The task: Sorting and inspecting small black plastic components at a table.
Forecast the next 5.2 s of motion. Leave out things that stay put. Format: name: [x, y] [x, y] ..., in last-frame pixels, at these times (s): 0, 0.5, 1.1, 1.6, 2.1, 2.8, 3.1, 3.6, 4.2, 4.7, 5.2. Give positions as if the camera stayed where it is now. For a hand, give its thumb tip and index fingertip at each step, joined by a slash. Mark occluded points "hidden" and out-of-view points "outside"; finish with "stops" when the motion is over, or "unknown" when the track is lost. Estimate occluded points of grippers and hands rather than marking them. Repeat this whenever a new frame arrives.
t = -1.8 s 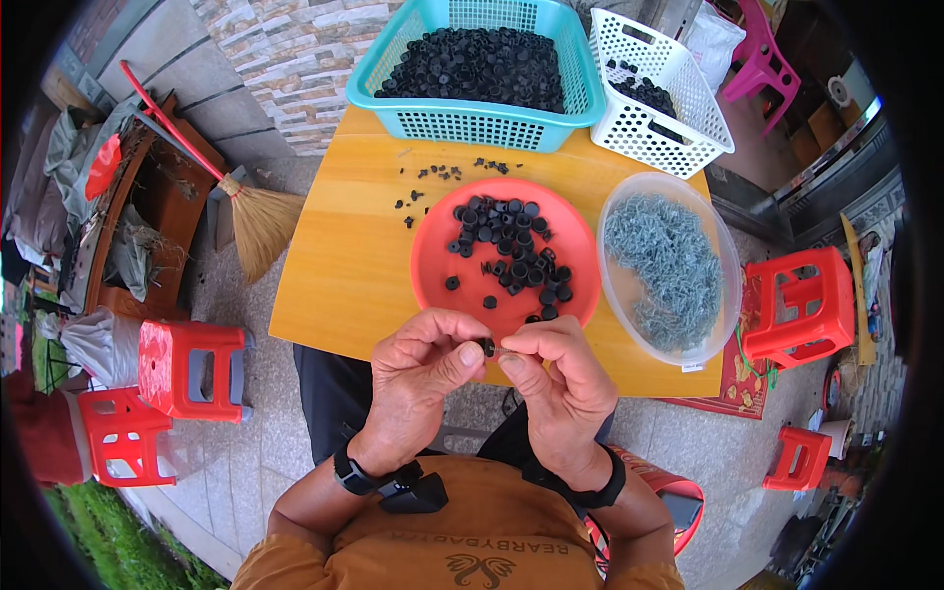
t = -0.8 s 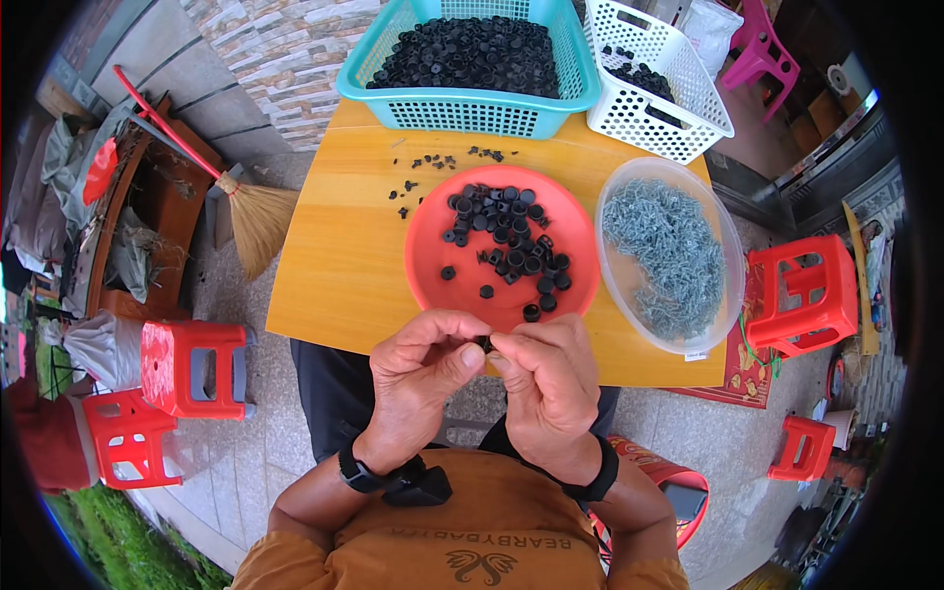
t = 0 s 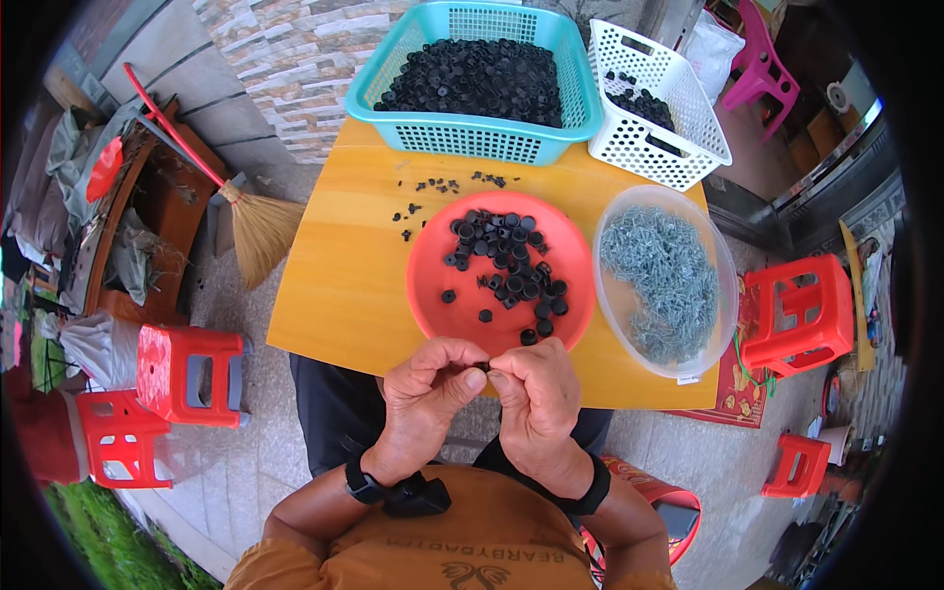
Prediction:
small black plastic plunger: [481, 366] [456, 350] [455, 352] [467, 354] [487, 372] [498, 384] [496, 383] [498, 383] [503, 386] [507, 390] [512, 393]
black plastic cap: hidden hidden [506, 318] [488, 362] [509, 374] [522, 380] [515, 380] [515, 380] [511, 385] [515, 389] [520, 391]
tiny metal spring: hidden [470, 351] [473, 352] [476, 357] [498, 374] hidden hidden hidden hidden hidden hidden
left hand: [481, 376]/[479, 357] [455, 355]/[458, 342] [455, 353]/[457, 344] [460, 359]/[462, 342] [481, 380]/[482, 359] [497, 400]/[494, 372] [496, 398]/[492, 374] [503, 396]/[495, 377] [503, 405]/[495, 373] [507, 410]/[496, 371] [513, 407]/[506, 369]
right hand: [495, 368]/[503, 362] [540, 329]/[541, 306] [507, 335]/[513, 313] [494, 378]/[500, 351] [508, 393]/[516, 361] [536, 391]/[534, 358] [525, 392]/[528, 355] [522, 393]/[527, 356] [518, 404]/[527, 373] [519, 409]/[530, 376] [523, 413]/[535, 382]

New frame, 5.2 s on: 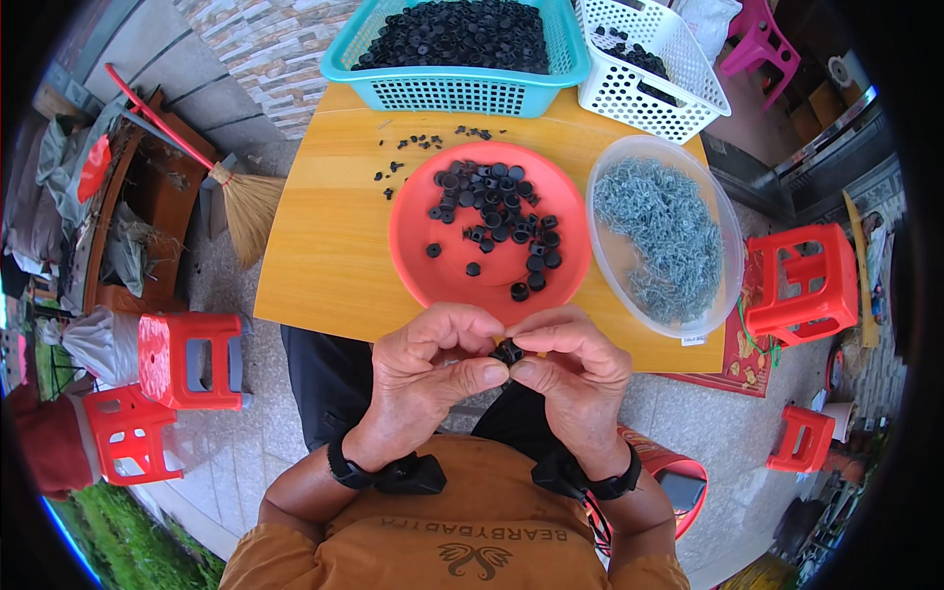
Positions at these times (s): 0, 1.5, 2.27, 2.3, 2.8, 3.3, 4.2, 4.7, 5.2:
small black plastic plunger: [500, 354] [512, 358] [517, 357] [517, 357] [521, 360] [522, 359] [512, 383] [511, 402] [517, 371]
black plastic cap: [509, 351] [519, 357] [523, 356] [523, 356] [526, 360] [526, 360] [515, 384] [512, 402] [520, 371]
left hand: [501, 370]/[493, 327] [517, 380]/[516, 332] [522, 378]/[527, 342] [523, 378]/[527, 342] [529, 379]/[531, 344] [530, 385]/[527, 348] [519, 413]/[505, 362] [529, 422]/[510, 377] [522, 395]/[514, 362]
right hand: [513, 375]/[524, 341] [520, 377]/[536, 345] [527, 374]/[539, 346] [528, 373]/[539, 346] [550, 374]/[547, 341] [547, 379]/[554, 347] [519, 421]/[541, 360] [508, 427]/[534, 375] [508, 418]/[533, 348]

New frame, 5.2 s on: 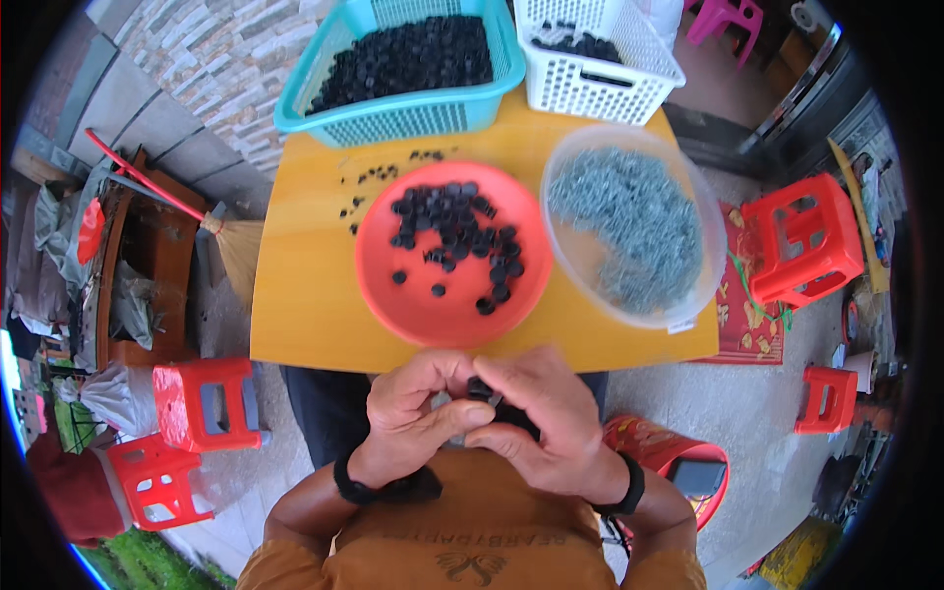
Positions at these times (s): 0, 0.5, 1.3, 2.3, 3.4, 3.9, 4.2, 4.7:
small black plastic plunger: [478, 388] [510, 369] hidden hidden hidden hidden hidden hidden
black plastic cap: [481, 388] [512, 369] hidden hidden hidden hidden hidden hidden
small black plastic plunger: [438, 291] [438, 291] hidden [457, 344] [463, 353] [461, 352] [460, 359] [469, 368]
tiny metal spring: hidden hidden hidden hidden hidden hidden [536, 337] [483, 372]
left hand: [488, 410]/[478, 379] [481, 376]/[492, 365] [439, 310]/[442, 287] [452, 351]/[453, 333] [458, 361]/[457, 341] [451, 358]/[458, 340] [445, 366]/[458, 347] [460, 385]/[462, 355]
right hand: [477, 433]/[484, 366] [515, 378]/[516, 350] [647, 46]/[653, 22] [629, 295]/[626, 283] [612, 297]/[611, 295] [629, 264]/[633, 264] [564, 328]/[556, 316] [510, 371]/[500, 354]

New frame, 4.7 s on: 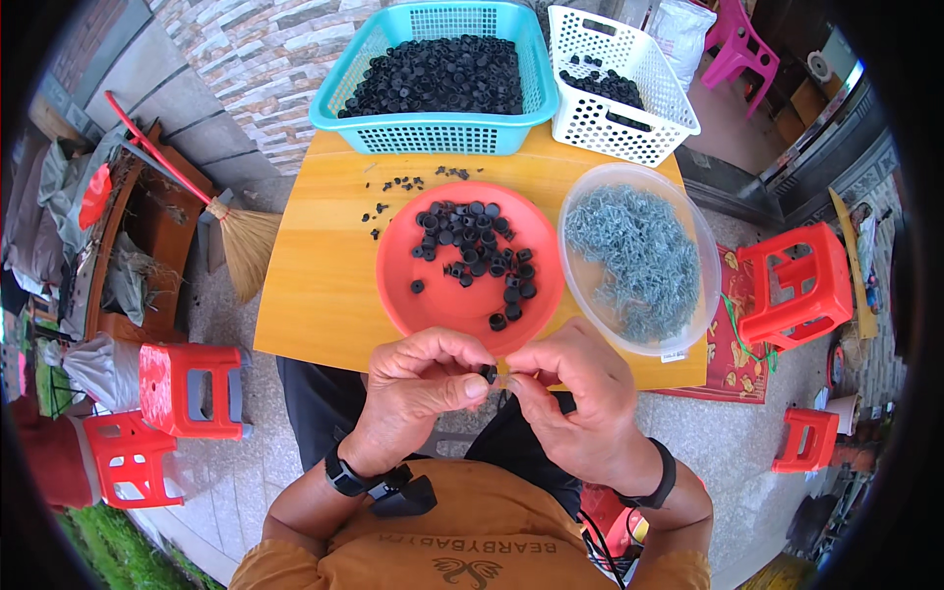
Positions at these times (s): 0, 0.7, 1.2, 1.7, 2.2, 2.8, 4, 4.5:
small black plastic plunger: [488, 373] [479, 377] [484, 386] [480, 375] [480, 381] [478, 376] [447, 353] [458, 352]
black plastic cap: [499, 322] [499, 322] [499, 322] [499, 322] [499, 322] [499, 322] [496, 319] [484, 352]
tiny metal spring: [503, 378] [492, 381] [495, 384] [492, 382] [489, 379] [486, 375] [461, 354] [468, 352]
left hand: [479, 389]/[482, 362] [484, 395]/[477, 367] [488, 403]/[483, 373] [482, 391]/[475, 364] [481, 395]/[477, 368] [477, 389]/[476, 364] [449, 360]/[443, 346] [452, 361]/[450, 339]
right hand: [526, 379]/[523, 362] [519, 390]/[513, 370] [510, 390]/[512, 374] [507, 389]/[513, 374] [499, 390]/[503, 381] [495, 382]/[501, 372] [501, 328]/[511, 317] [490, 365]/[488, 340]

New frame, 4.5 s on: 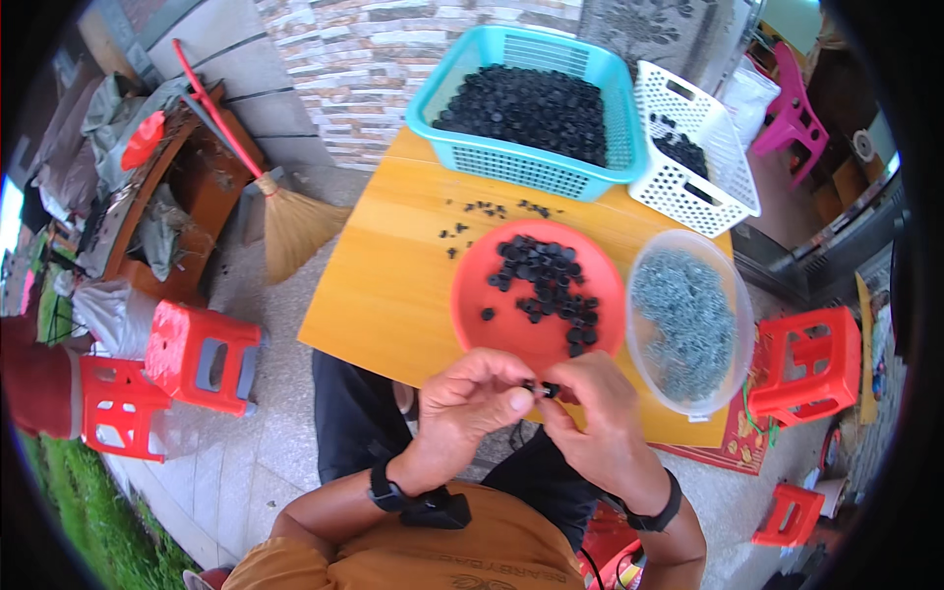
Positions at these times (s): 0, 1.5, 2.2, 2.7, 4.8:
small black plastic plunger: [528, 386] [524, 405] [536, 416] [534, 419] hidden
black plastic cap: [550, 389] [549, 406] stops
tiny metal spring: [538, 388] [536, 407] hidden hidden hidden
left hand: [523, 395]/[520, 373] [521, 415]/[520, 393] [536, 434]/[532, 405] [540, 440]/[535, 412] unknown
right hand: [547, 401]/[556, 379] [551, 423]/[559, 392] [563, 426]/[562, 395] [560, 427]/[561, 396] [554, 424]/[559, 391]

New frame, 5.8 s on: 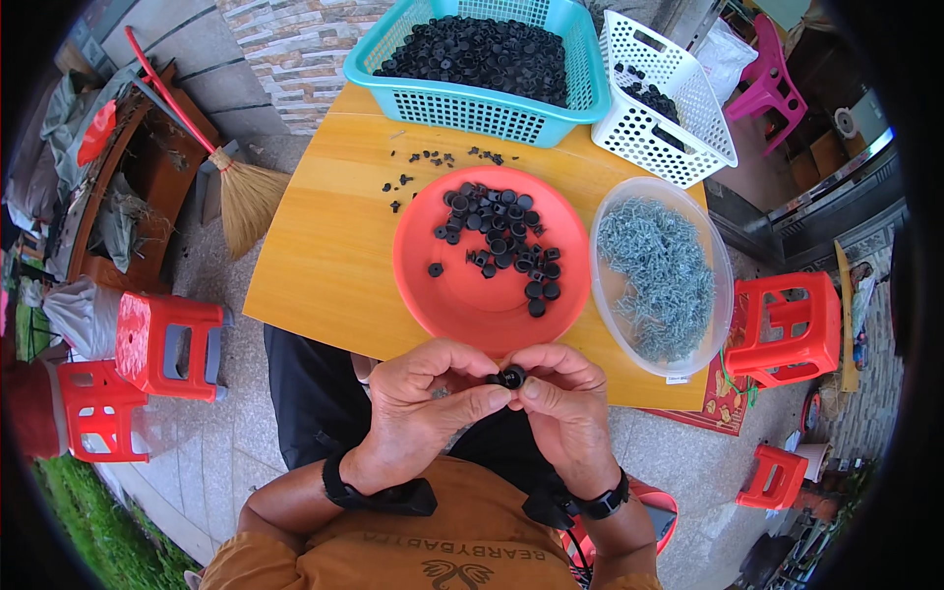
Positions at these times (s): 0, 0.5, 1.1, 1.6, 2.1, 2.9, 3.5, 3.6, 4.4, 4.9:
small black plastic plunger: [494, 379] [493, 381] [494, 384] [502, 387] [504, 391] stops
black plastic cap: [512, 376] [509, 378] [511, 379] [512, 384] [513, 387] [509, 392] [511, 389] [513, 387] [520, 394] [522, 390]
left hand: [505, 401]/[494, 372] [503, 392]/[496, 377] [502, 394]/[495, 379] [506, 403]/[503, 363] [510, 416]/[510, 366] [509, 416]/[510, 374] [513, 416]/[509, 378] [508, 413]/[500, 384] [518, 414]/[507, 387] [515, 413]/[507, 390]
right hand: [526, 387]/[523, 354] [521, 387]/[520, 357] [519, 392]/[523, 358] [520, 394]/[529, 365] [520, 400]/[527, 373] [519, 401]/[524, 380] [526, 389]/[521, 371] stops

